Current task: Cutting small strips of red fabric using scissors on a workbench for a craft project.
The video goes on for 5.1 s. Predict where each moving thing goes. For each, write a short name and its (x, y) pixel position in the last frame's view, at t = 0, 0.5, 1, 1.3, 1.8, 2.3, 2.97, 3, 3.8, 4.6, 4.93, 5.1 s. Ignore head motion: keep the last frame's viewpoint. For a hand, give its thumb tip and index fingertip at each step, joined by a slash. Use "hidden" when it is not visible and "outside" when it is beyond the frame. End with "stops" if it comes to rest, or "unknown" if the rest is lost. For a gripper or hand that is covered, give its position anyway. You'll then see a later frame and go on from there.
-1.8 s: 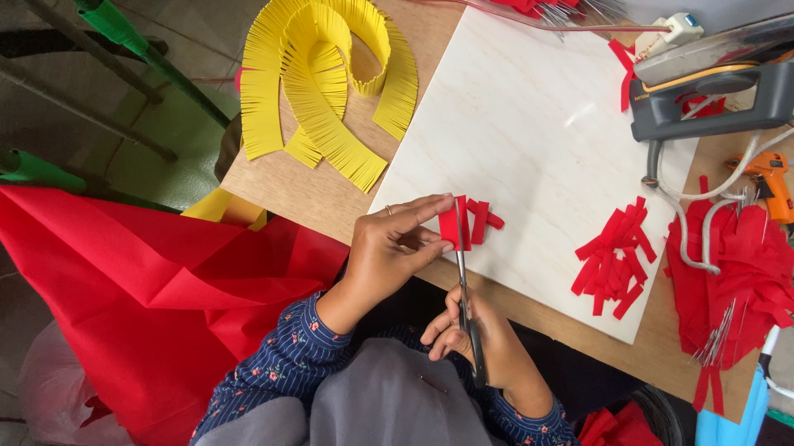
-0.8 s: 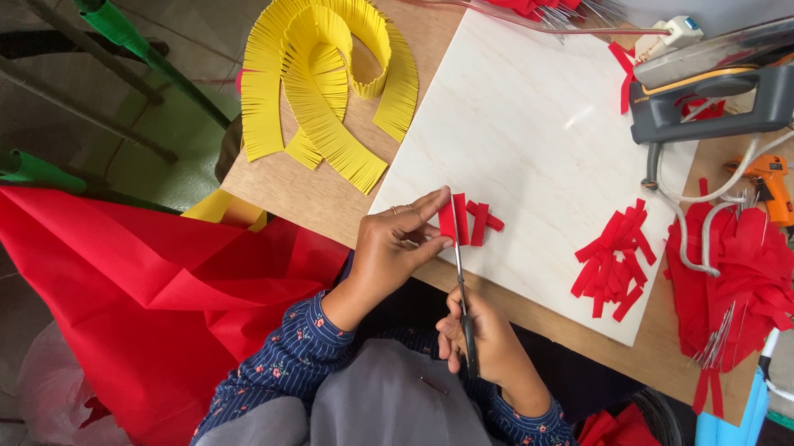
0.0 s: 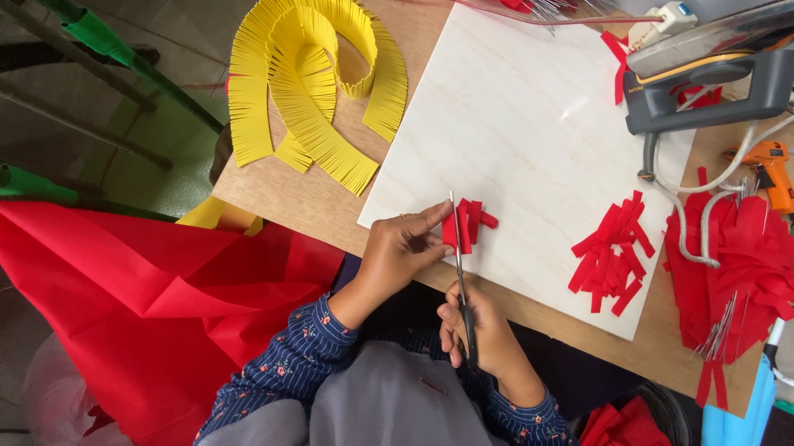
black-handled scissors: (462, 285) (461, 281) (561, 309) (631, 349) (616, 367) (635, 391) (646, 408) (648, 410) (644, 402) (646, 407) (670, 392) (667, 354)
small folded red fabric piece: (450, 229) (452, 223) (448, 203) hidden hidden hidden hidden hidden hidden hidden hidden hidden
large red fabric sheet: (155, 313) (155, 313) (155, 313) (155, 313) (155, 313) (174, 316) (179, 346) (178, 346) (205, 366) stops
narrow red fabric strip: (581, 274) (581, 274) (581, 274) (581, 274) (581, 274) (581, 274) (581, 274) (581, 274) (581, 274) (581, 274) (588, 293) (576, 339)
left hand: (451, 252)/(449, 207) (453, 247)/(452, 216) (442, 217)/(449, 176) (492, 279)/(516, 234) (387, 288)/(398, 274) (311, 311)/(310, 275) (272, 311)/(279, 298) (258, 302)/(262, 285) (460, 230)/(445, 199) (559, 225)/(553, 220) (582, 291)/(586, 286) (576, 341)/(581, 338)
right hand: (437, 304)/(453, 314) (437, 298)/(453, 309) (537, 335)/(536, 338) (607, 369)/(591, 371) (585, 409)/(579, 380) (597, 427)/(589, 390) (591, 426)/(599, 392) (595, 420)/(603, 390) (589, 392)/(604, 398) (584, 404)/(599, 406) (600, 382)/(618, 382) (583, 357)/(616, 354)

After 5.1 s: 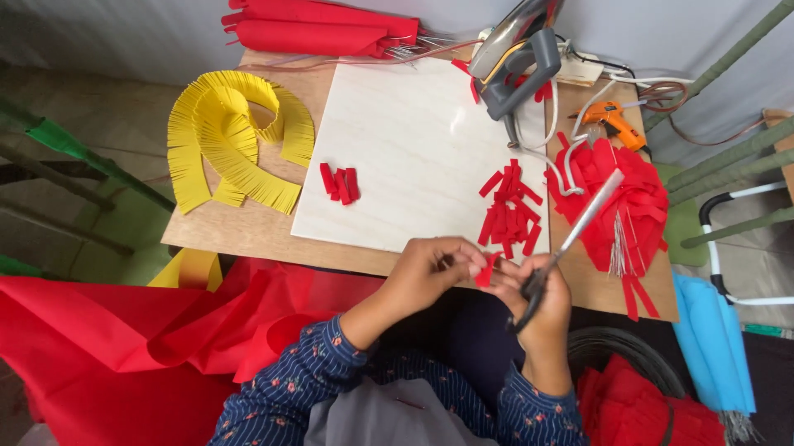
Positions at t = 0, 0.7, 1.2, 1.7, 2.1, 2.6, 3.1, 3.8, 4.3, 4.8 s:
black-handled scissors: (556, 259) (505, 289) (505, 280) (495, 327) (559, 228) (577, 266) (509, 273) (562, 281) (525, 280) (526, 285)
narrow red fabric strip: (486, 271) (430, 278) (440, 310) (406, 285) (394, 230) (411, 255) (431, 306) (414, 308) (432, 271) (432, 302)
narrow red fabric strip: (532, 239) (532, 239) (532, 239) (532, 239) (536, 233) (527, 258) (453, 280) (460, 282) (437, 301) (450, 293)
left hand: (478, 267)/(481, 262) (409, 252)/(413, 251) (445, 291)/(430, 287) (375, 229)/(389, 238) (375, 201)/(373, 202) (409, 239)/(403, 240) (455, 289)/(452, 284) (418, 279)/(417, 273) (432, 280)/(437, 282) (438, 288)/(433, 248)
right hand: (497, 285)/(524, 277) (457, 299)/(481, 301) (442, 307)/(477, 297) (449, 359)/(475, 341) (527, 246)/(560, 244) (521, 264)/(557, 273) (452, 298)/(488, 293) (499, 286)/(529, 295) (467, 305)/(497, 300) (451, 297)/(491, 301)

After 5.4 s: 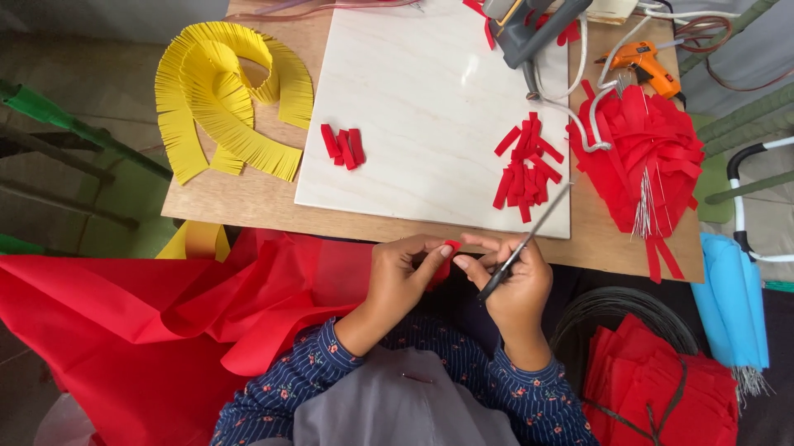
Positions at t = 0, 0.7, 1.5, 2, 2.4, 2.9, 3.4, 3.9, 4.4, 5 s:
black-handled scissors: (519, 249) (567, 237) (590, 163) (549, 214) (547, 218) (571, 229) (585, 244) (581, 250) (574, 248) (557, 250)
narrow red fabric strip: (443, 263) (454, 315) (438, 300) (454, 261) (432, 279) (443, 255) (446, 256) (463, 259) (464, 260) (460, 254)
narrow red fabric strip: (547, 170) (547, 170) (554, 158) (476, 226) (480, 254) (467, 286) (475, 293) hidden hidden hidden
left hand: (451, 248)/(451, 242) (479, 287)/(491, 298) (448, 245)/(461, 250) (493, 240)/(488, 233) (442, 218)/(449, 226) (477, 256)/(470, 258) (447, 240)/(464, 247) (471, 247)/(483, 260) (465, 249)/(482, 255) (468, 254)/(476, 263)
right hand: (456, 255)/(496, 261) (495, 260)/(535, 258) (557, 171)/(577, 174) (489, 240)/(522, 235) (500, 277)/(523, 250) (502, 262)/(539, 250) (496, 286)/(544, 269) (478, 243)/(532, 254) (476, 242)/(529, 252) (470, 245)/(512, 251)

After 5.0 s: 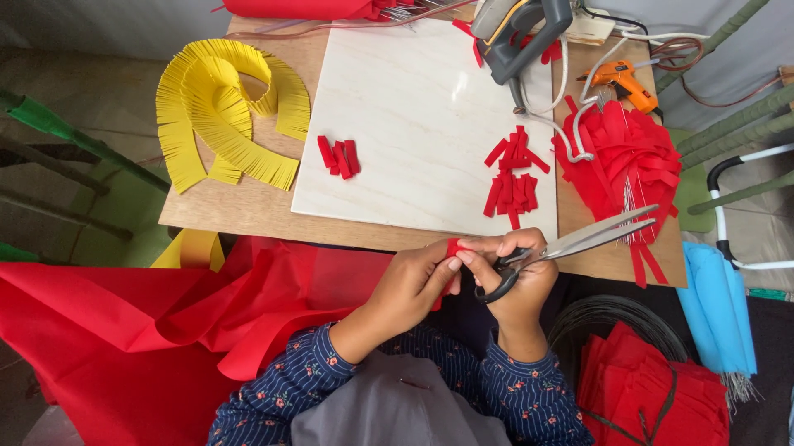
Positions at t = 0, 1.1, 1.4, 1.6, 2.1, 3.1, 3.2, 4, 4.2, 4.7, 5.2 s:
black-handled scissors: (545, 253) (524, 223) (530, 222) (535, 227) (559, 201) (550, 234) (556, 244) (508, 253) (556, 241) (559, 268) (555, 262)
narrow red fabric strip: (452, 258) (458, 266) (454, 258) (456, 259) (441, 263) (444, 275) (442, 293) (431, 255) (438, 259) (450, 249) (457, 260)
narrow red fabric strip: hidden hidden hidden hidden (514, 223) (474, 239) (473, 250) (462, 266) (466, 271) (448, 304) (461, 289)
left hand: (460, 257)/(467, 266) (457, 271)/(464, 289) (453, 258)/(458, 281) (459, 262)/(460, 277) (441, 264)/(445, 284) (462, 233)/(466, 241) (451, 228)/(459, 238) (466, 262)/(461, 251) (469, 270)/(466, 259) (452, 250)/(475, 264) (456, 265)/(481, 261)
right hand: (461, 249)/(502, 254) (466, 271)/(492, 248) (466, 265)/(496, 243) (457, 257)/(494, 244) (515, 225)/(537, 222) (481, 252)/(521, 255) (485, 252)/(528, 255) (460, 280)/(492, 278) (480, 264)/(520, 262) (469, 298)/(512, 289) (466, 256)/(510, 264)

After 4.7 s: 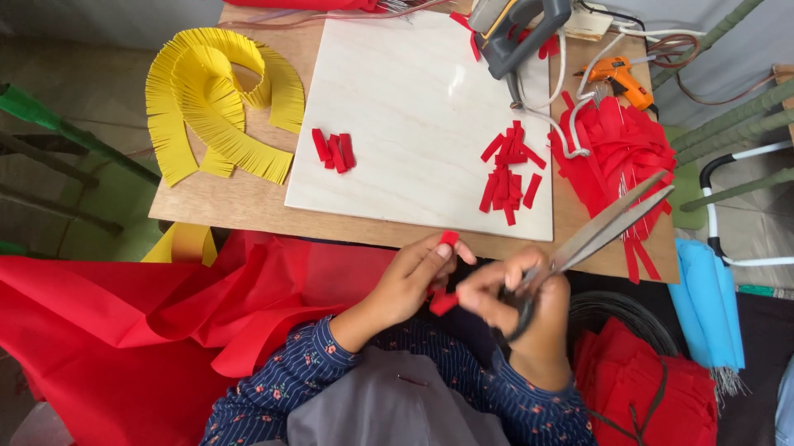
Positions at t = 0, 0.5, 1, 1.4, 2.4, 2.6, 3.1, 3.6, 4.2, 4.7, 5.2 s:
black-handled scissors: (555, 265) (550, 259) (543, 244) (527, 241) (570, 180) (574, 212) (560, 251) (514, 271) (489, 264) (493, 266) (558, 267)
narrow red fabric strip: (447, 245) (453, 256) (456, 256) (449, 268) (419, 295) (423, 283) (427, 279) (393, 261) (444, 265) (447, 280) (450, 250)
narrow red fabric strip: (444, 301) (457, 286) hidden hidden hidden hidden hidden hidden hidden hidden hidden
narrow red fabric strip: (531, 190) (531, 190) (531, 190) (531, 190) (539, 186) (520, 212) (468, 250) (444, 277) (451, 295) (454, 308) (459, 303)
left hand: (449, 247)/(471, 261) (452, 262)/(477, 258) (457, 264)/(461, 275) (452, 271)/(460, 287) (438, 249)/(443, 265) (445, 239)/(442, 254) (449, 229)/(444, 239) (434, 222)/(426, 223) (457, 275)/(445, 275) (466, 304)/(458, 298) (449, 255)/(472, 268)
right hand: (465, 295)/(508, 286) (462, 253)/(506, 261) (458, 253)/(502, 260) (457, 261)/(493, 263) (533, 200)/(560, 201) (518, 219)/(553, 224) (472, 259)/(520, 260) (472, 289)/(503, 283) (465, 267)/(479, 271) (462, 283)/(474, 279) (475, 288)/(521, 280)

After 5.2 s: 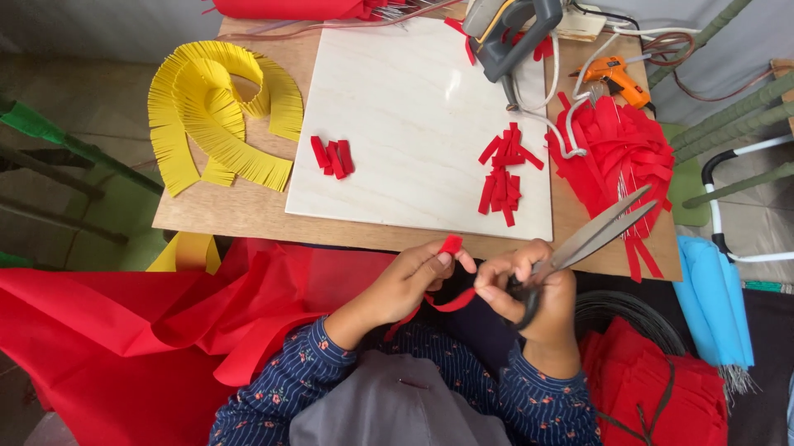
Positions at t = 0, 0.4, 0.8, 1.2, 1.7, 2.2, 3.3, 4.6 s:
black-handled scissors: (553, 264) (538, 263) (540, 258) (546, 262) (535, 240) (458, 272) (453, 277) (463, 296)
narrow red fabric strip: (447, 250) (456, 260) (455, 260) (457, 270) (455, 256) (426, 232) (444, 244) (445, 260)
left hand: (445, 255)/(469, 267) (458, 274)/(480, 273) (458, 271)/(459, 285) (461, 276)/(458, 291) (453, 262)/(459, 274) (421, 234)/(431, 257) (439, 248)/(435, 273) (441, 258)/(425, 276)
right hand: (471, 287)/(517, 278) (465, 258)/(506, 268) (463, 258)/(504, 268) (464, 267)/(509, 274) (460, 251)/(498, 260) (435, 306)/(445, 294) (432, 308)/(447, 309) (450, 328)/(461, 330)

